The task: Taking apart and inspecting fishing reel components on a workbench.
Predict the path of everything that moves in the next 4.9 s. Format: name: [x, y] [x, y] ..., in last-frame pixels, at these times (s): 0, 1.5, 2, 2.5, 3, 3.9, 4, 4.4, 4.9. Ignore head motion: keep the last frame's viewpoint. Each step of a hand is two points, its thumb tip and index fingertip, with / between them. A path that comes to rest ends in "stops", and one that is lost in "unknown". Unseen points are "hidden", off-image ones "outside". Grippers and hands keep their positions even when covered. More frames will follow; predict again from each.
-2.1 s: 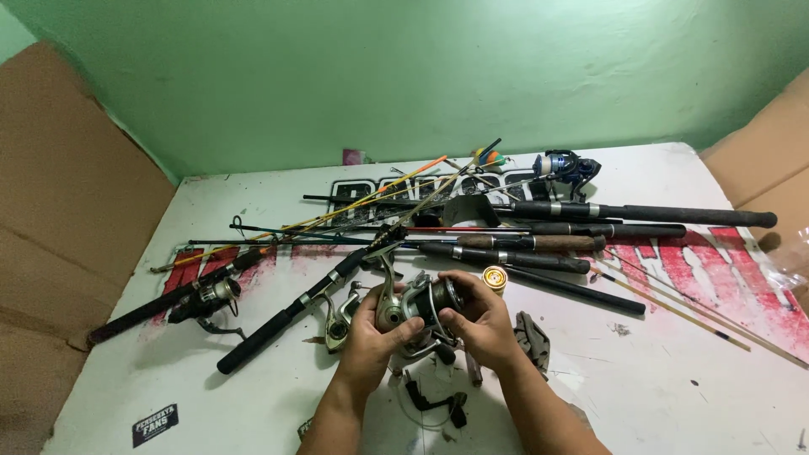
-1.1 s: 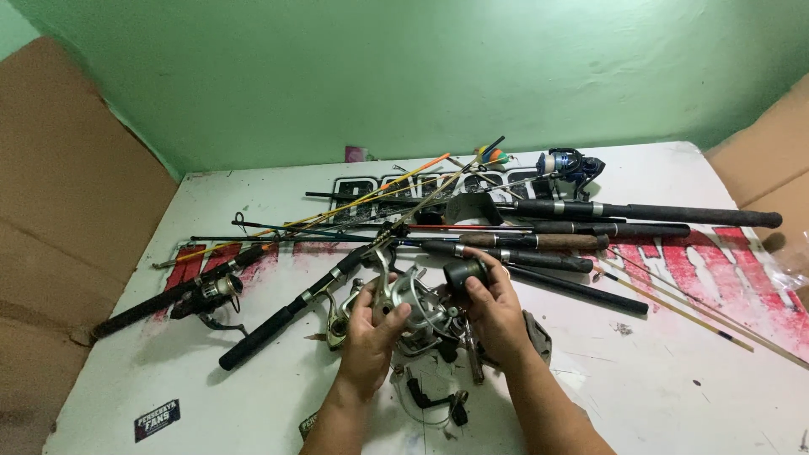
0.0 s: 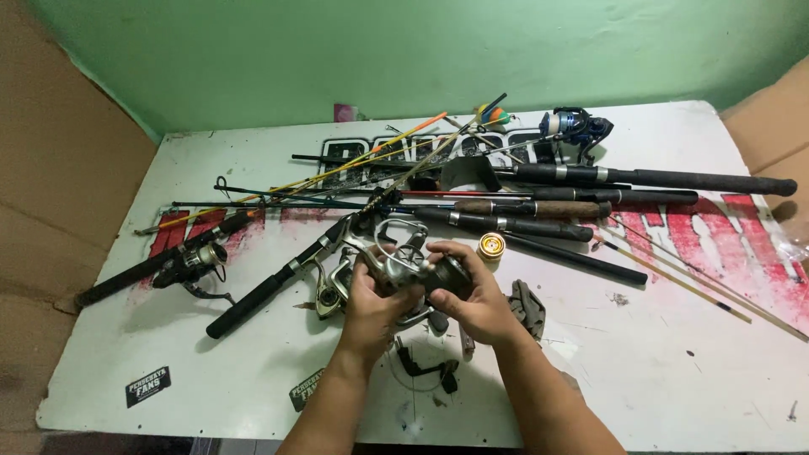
silver spinning reel body: [383, 268] [382, 278] [389, 281] [394, 282] [393, 282] stops
black reel spool: [449, 277] [466, 244] [462, 250] [447, 262] [444, 264] [442, 270] [442, 271] [441, 273] [427, 274]
silver reel rotor with bail wire: [404, 259] [412, 271] [414, 273] [417, 272] [416, 274] stops
left hand: [433, 294]/[398, 252] [404, 282]/[390, 265] [415, 291]/[397, 266] [427, 298]/[409, 267] [423, 302]/[406, 265] [418, 306]/[405, 255] [423, 308]/[406, 252] [433, 315]/[417, 257] [417, 309]/[404, 258]
right hand: [426, 295]/[429, 246] [442, 275]/[476, 223] [446, 278]/[475, 220] [432, 295]/[452, 233] [429, 298]/[450, 232] [430, 300]/[440, 241] [430, 301]/[437, 241] [421, 305]/[441, 252] [424, 298]/[430, 252]

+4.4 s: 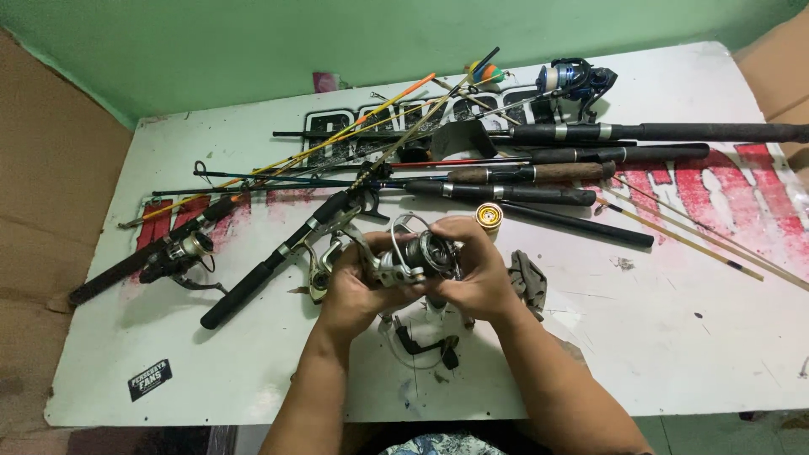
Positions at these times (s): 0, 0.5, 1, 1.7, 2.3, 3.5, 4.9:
silver spinning reel body: [380, 268] [377, 266] [362, 243] [362, 248] [360, 251] [349, 241] [375, 245]
black reel spool: [432, 252] [417, 253] [399, 235] [402, 237] [400, 238] [381, 232] [407, 230]
silver reel rotor with bail wire: [407, 258] [401, 257] [388, 240] [388, 241] [386, 245] [372, 237] [392, 244]
left hand: [426, 296]/[406, 236] [409, 290]/[394, 237] [376, 253]/[375, 225] [387, 256]/[378, 225] [389, 262]/[375, 232] [366, 253]/[359, 225] [386, 261]/[376, 228]
right hand: [413, 286]/[431, 229] [414, 280]/[417, 231] [418, 247]/[416, 234] [418, 254]/[416, 248] [415, 259]/[411, 256] [462, 277]/[469, 240] [406, 264]/[420, 212]

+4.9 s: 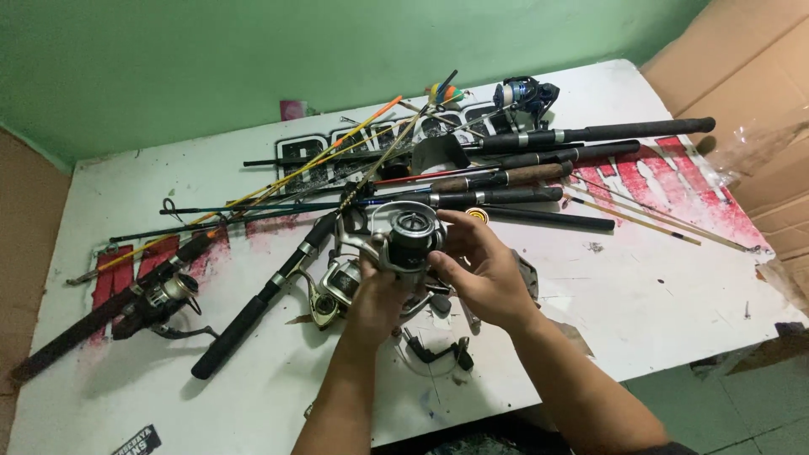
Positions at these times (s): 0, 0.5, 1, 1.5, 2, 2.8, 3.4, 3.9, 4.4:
black reel spool: [412, 234] [413, 225] [410, 221] [401, 215] [444, 234] [508, 198] [476, 252] hidden hidden
silver reel rotor with bail wire: [406, 246] [408, 234] [411, 244] [401, 229] [428, 239] [404, 243] [408, 250] [427, 257] [428, 254]
left hand: [396, 267]/[380, 237] [411, 269]/[387, 253] [418, 273]/[386, 243] [415, 267]/[379, 243] [433, 273]/[405, 251] [389, 263]/[383, 231] [394, 278]/[379, 243] [415, 281]/[395, 238] [412, 279]/[394, 248]
right hand: [431, 260]/[437, 210] [430, 267]/[429, 240] [415, 285]/[427, 219] [416, 299]/[413, 290] [418, 269]/[450, 190] [478, 215]/[498, 177] [456, 257]/[463, 216] [423, 280]/[428, 246] [418, 271]/[426, 246]

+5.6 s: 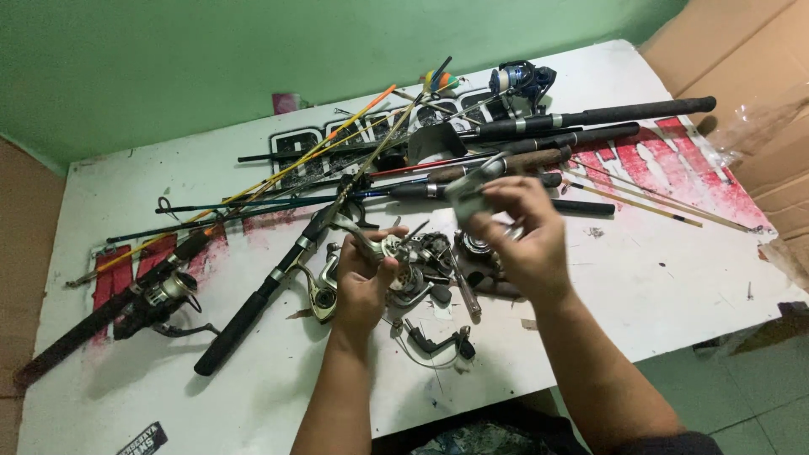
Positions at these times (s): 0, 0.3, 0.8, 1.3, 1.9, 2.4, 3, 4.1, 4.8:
silver spinning reel body: [383, 250] [380, 249] [366, 243] [369, 242] [361, 235] [350, 230] [376, 240] [399, 232] [402, 246]
silver reel rotor with bail wire: [480, 200] [491, 219] [506, 226] [510, 221] [504, 228] stops
left hand: [396, 260]/[388, 238] [388, 260]/[384, 237] [356, 241]/[353, 223] [360, 239]/[358, 224] [347, 239]/[349, 219] [335, 236]/[333, 214] [373, 249]/[358, 222] [412, 248]/[406, 203] [418, 257]/[410, 216]
right hand: [470, 221]/[483, 199] [481, 234]/[499, 208] [498, 228]/[507, 229] [500, 223]/[508, 205] [510, 257]/[504, 241] [547, 246]/[542, 233] [516, 300]/[511, 277] [429, 251]/[419, 224] [421, 250]/[420, 236]

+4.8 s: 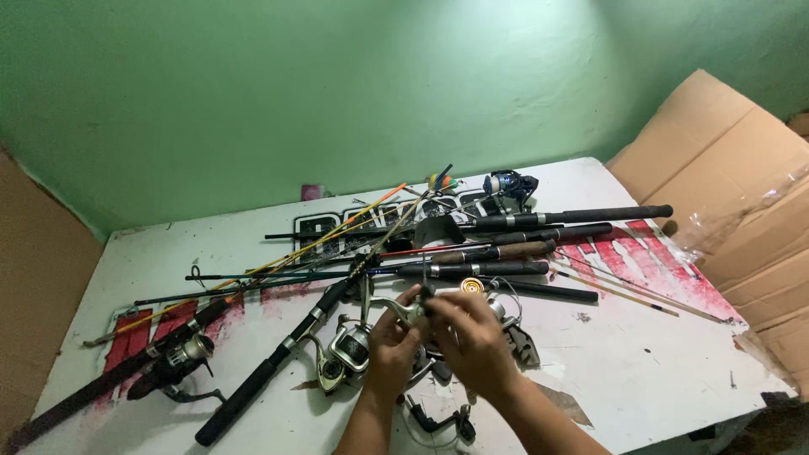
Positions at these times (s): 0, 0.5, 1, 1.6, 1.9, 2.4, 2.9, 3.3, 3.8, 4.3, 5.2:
right hand: [429, 318]/[428, 306] [441, 316]/[437, 301] [437, 325]/[434, 313] [438, 319]/[437, 308] [444, 317]/[440, 302] [445, 317]/[443, 300] [446, 317]/[445, 300] [447, 317]/[444, 301] [439, 323]/[437, 307] [439, 320]/[437, 307] [430, 321]/[428, 312]

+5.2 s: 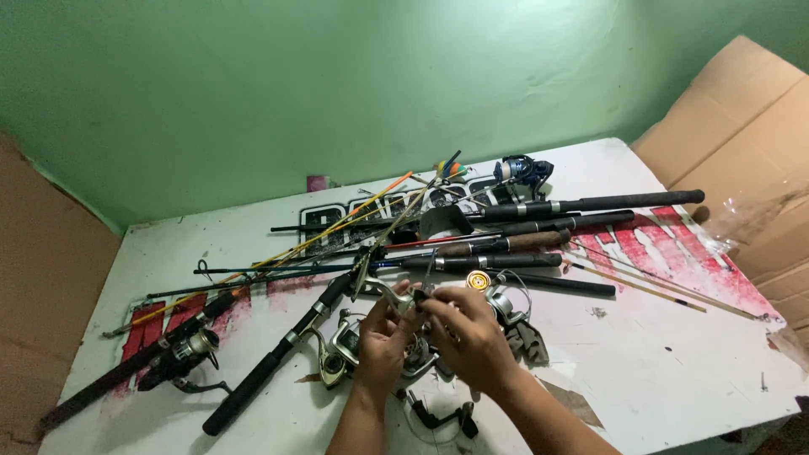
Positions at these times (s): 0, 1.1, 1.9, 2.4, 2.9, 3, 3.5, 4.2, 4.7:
small dark cleaning tool: [421, 300] [426, 301] [449, 330] [451, 330] [447, 335] [443, 336] [445, 338] [429, 313] [426, 316]
left hand: [414, 315]/[408, 282] [416, 316]/[411, 292] [421, 324]/[405, 290] [422, 325]/[414, 288] [424, 322]/[412, 286] [425, 325]/[421, 295] [427, 324]/[425, 297] [413, 315]/[413, 284] [415, 316]/[416, 283]
right hand: [428, 317]/[426, 309] [436, 319]/[432, 310] [440, 331]/[434, 308] [442, 332]/[436, 310] [438, 339]/[428, 317] [433, 337]/[424, 318] [443, 345]/[431, 322] [435, 334]/[426, 320] [429, 332]/[425, 326]

